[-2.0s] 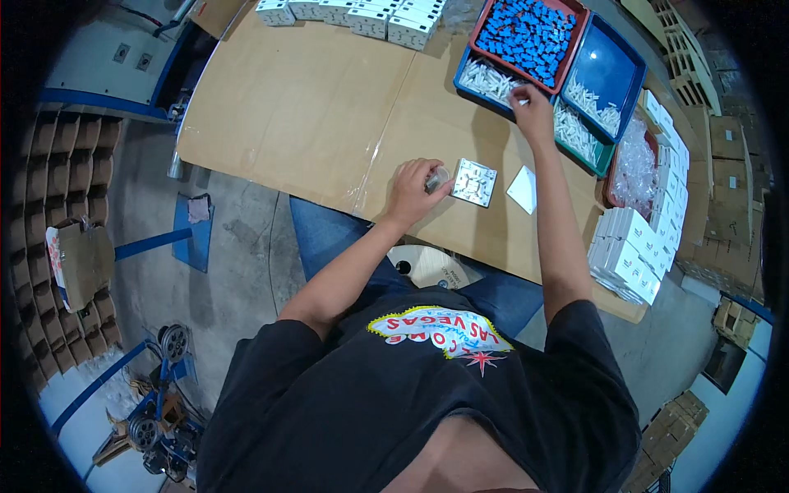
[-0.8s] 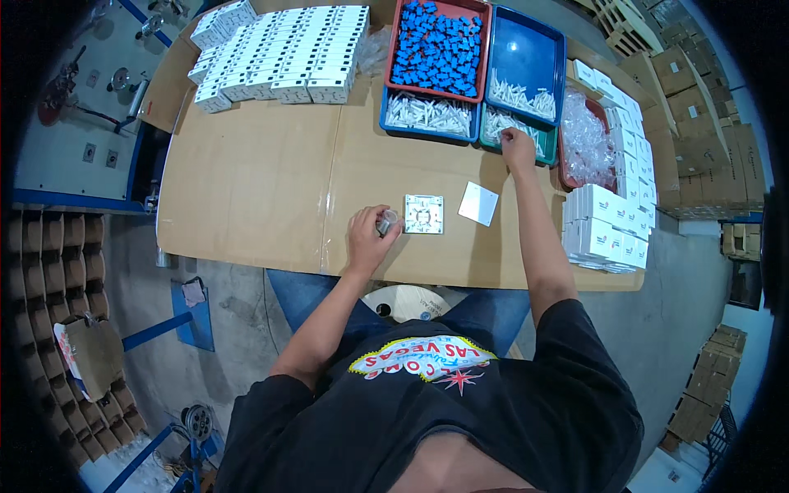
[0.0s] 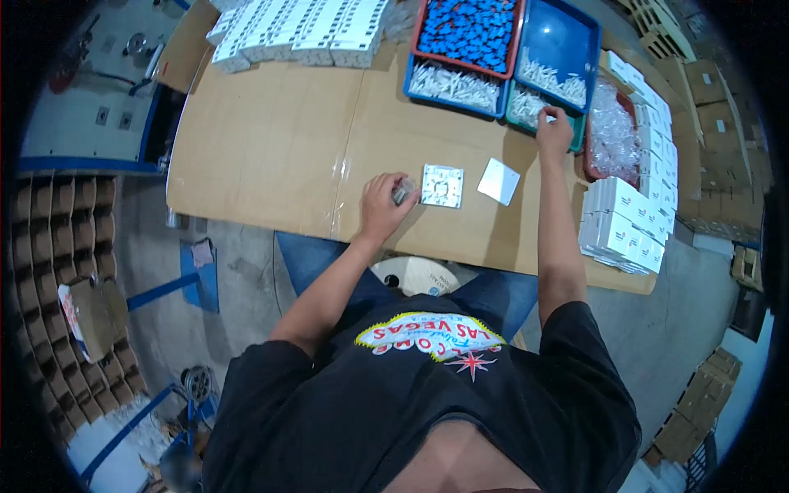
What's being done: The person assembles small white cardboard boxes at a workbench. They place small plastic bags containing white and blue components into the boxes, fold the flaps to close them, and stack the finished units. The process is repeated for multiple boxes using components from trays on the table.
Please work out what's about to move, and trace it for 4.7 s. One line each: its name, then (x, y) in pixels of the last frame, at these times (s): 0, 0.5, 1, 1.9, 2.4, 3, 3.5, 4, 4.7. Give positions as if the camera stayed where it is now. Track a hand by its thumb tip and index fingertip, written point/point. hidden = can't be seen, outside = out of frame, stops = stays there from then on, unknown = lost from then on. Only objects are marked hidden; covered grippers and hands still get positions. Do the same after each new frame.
small clear plastic bag of parts: (402, 192) (402, 194) (405, 191) (406, 191) (404, 191) (402, 191) (399, 194) (411, 174) (442, 190)
small white wall plug: (550, 118) (405, 184) (409, 185) hidden hidden hidden hidden hidden hidden
left hand: (417, 194)/(404, 179) (415, 194)/(406, 178) (414, 194)/(408, 178) (414, 198)/(410, 179) (413, 197)/(409, 177) (416, 194)/(407, 177) (414, 194)/(404, 177) (392, 156)/(416, 152) (448, 191)/(456, 171)
right hand: (540, 111)/(543, 109) (414, 185)/(414, 180) (418, 187)/(419, 181) (412, 194)/(416, 189) (414, 193)/(414, 187) (545, 116)/(545, 109) (569, 93)/(567, 88) (523, 150)/(515, 144) (463, 189)/(457, 178)

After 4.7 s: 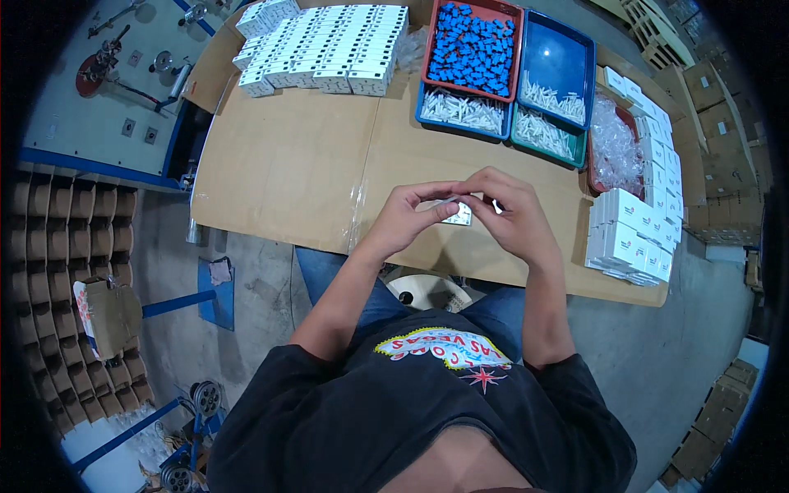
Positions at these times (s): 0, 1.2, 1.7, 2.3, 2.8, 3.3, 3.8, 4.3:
small clear plastic bag of parts: (449, 202) (414, 208) (446, 205) (441, 218) (437, 229) (435, 216) (445, 210) (449, 210)
left hand: (454, 204)/(462, 186) (412, 213)/(410, 203) (433, 217)/(431, 202) (436, 214)/(440, 208) (437, 215)/(441, 211) (439, 220)/(440, 215) (438, 206)/(441, 202) (441, 207)/(445, 202)
right hand: (468, 199)/(462, 190) (479, 212)/(479, 210) (471, 202)/(472, 196) (454, 211)/(456, 203) (448, 225)/(451, 219) (455, 221)/(453, 214) (455, 212)/(455, 203) (458, 207)/(458, 202)

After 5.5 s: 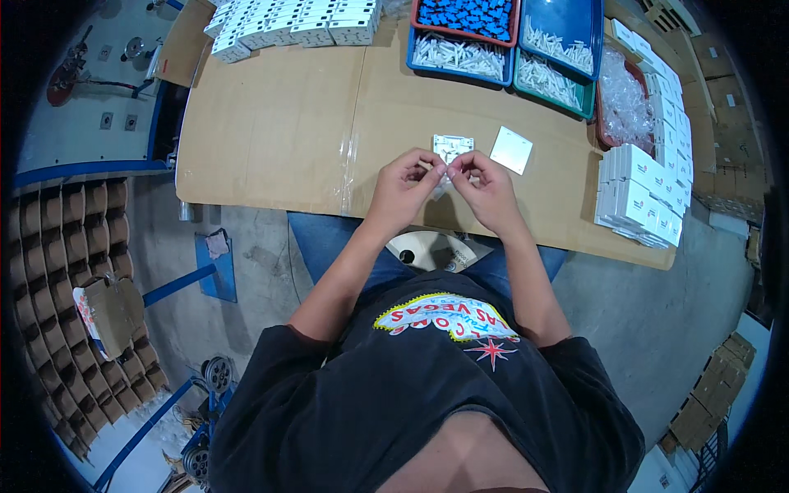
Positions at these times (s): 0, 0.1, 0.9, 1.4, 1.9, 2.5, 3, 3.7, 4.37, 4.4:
small clear plastic bag of parts: (445, 177) (442, 192) (452, 159) (450, 162) stops
small blue component: hidden hidden hidden hidden hidden hidden outside (484, 100) (448, 145) (446, 146)
left hand: (439, 174)/(441, 168) (439, 187)/(441, 182) (444, 162)/(444, 154) (441, 168)/(441, 157) (445, 186)/(444, 156) (455, 192)/(431, 140) (456, 191)/(433, 144) (455, 188)/(434, 138) stops
right hand: (449, 175)/(451, 171) (450, 196)/(450, 191) (463, 163)/(463, 158) (460, 170)/(459, 163) (465, 175)/(462, 171) outside outside (488, 104)/(484, 94) (449, 154)/(449, 138) (449, 156)/(449, 138)

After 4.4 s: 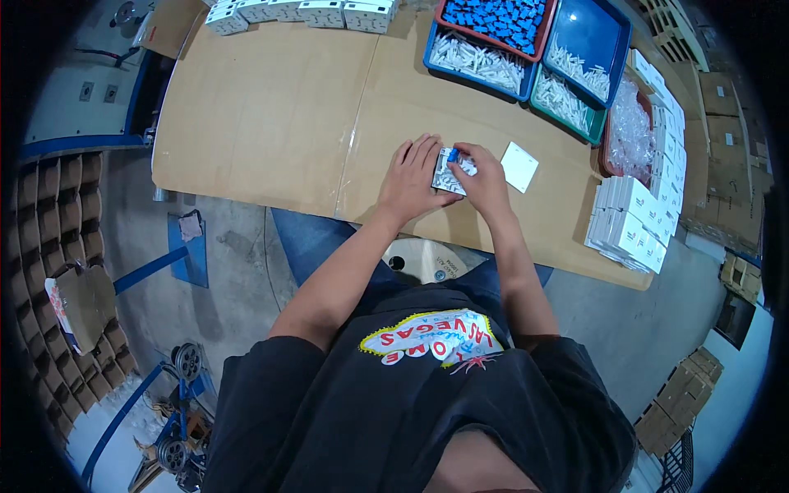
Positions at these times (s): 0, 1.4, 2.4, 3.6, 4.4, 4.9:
small clear plastic bag of parts: (450, 176) (450, 176) (449, 176) (442, 190) hidden hidden
white square socket box base: (451, 173) (451, 173) (448, 174) (440, 188) (446, 189) (457, 194)
white square cover plate: (519, 166) (517, 167) (518, 177) (534, 197) (483, 209) (475, 204)
small blue component: (454, 154) (445, 155) (449, 152) (459, 175) hidden hidden
left hand: (458, 196)/(440, 141) (458, 199)/(441, 145) (430, 194)/(445, 149) (416, 148)/(460, 158) (439, 160)/(473, 172) (438, 158)/(473, 169)
right hand: (455, 165)/(457, 147) (511, 175)/(533, 157) (521, 178)/(523, 166) (552, 204)/(518, 154) (447, 227)/(468, 174) (444, 231)/(461, 177)

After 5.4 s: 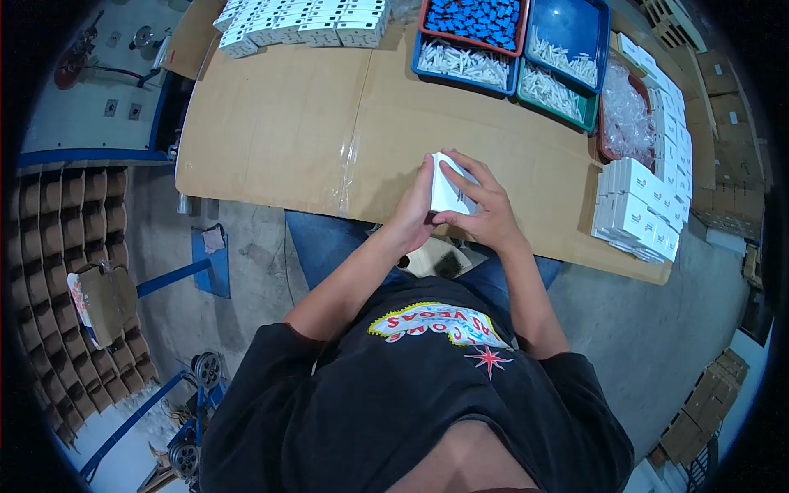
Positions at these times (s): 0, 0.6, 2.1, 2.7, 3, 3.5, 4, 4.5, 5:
white square socket box base: (445, 185) (465, 155) (400, 107) outside outside outside outside hidden hidden
white square cover plate: (451, 185) (466, 160) (393, 102) outside outside outside outside hidden hidden
left hand: (427, 154)/(456, 158) (441, 165)/(439, 139) (329, 134)/(315, 122) (306, 135)/(286, 124) (306, 135)/(284, 123) (308, 135)/(286, 124) (302, 135)/(284, 125) (301, 134)/(284, 121) (422, 233)/(427, 207)
right hand: (436, 224)/(439, 167) (474, 172)/(478, 154) (415, 113)/(423, 99) outside outside outside (348, 116)/(352, 115) (433, 200)/(433, 194) (604, 188)/(612, 182)

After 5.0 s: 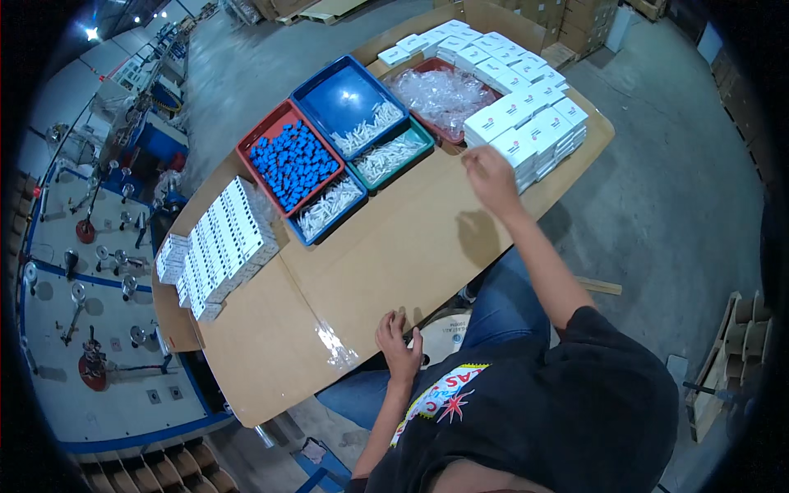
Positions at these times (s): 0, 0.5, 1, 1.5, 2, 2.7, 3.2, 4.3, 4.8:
white square box with logo: (513, 147) (518, 140) (476, 166) (400, 231) (382, 249) (382, 271) (384, 280) (381, 286) (371, 277)
left hand: (414, 331)/(398, 313) (410, 325)/(411, 313) (431, 290)/(421, 268) (392, 248)/(380, 218) (408, 276)/(360, 236) (360, 262)/(386, 249) (372, 275)/(397, 265) (370, 279)/(394, 269) (365, 277)/(353, 258)
right hand: (469, 166)/(469, 156) (508, 157)/(525, 131) (472, 200)/(486, 142) (426, 253)/(397, 216) (409, 273)/(382, 220) (391, 296)/(370, 253) (397, 311)/(372, 257) (402, 298)/(373, 264) (381, 282)/(366, 253)

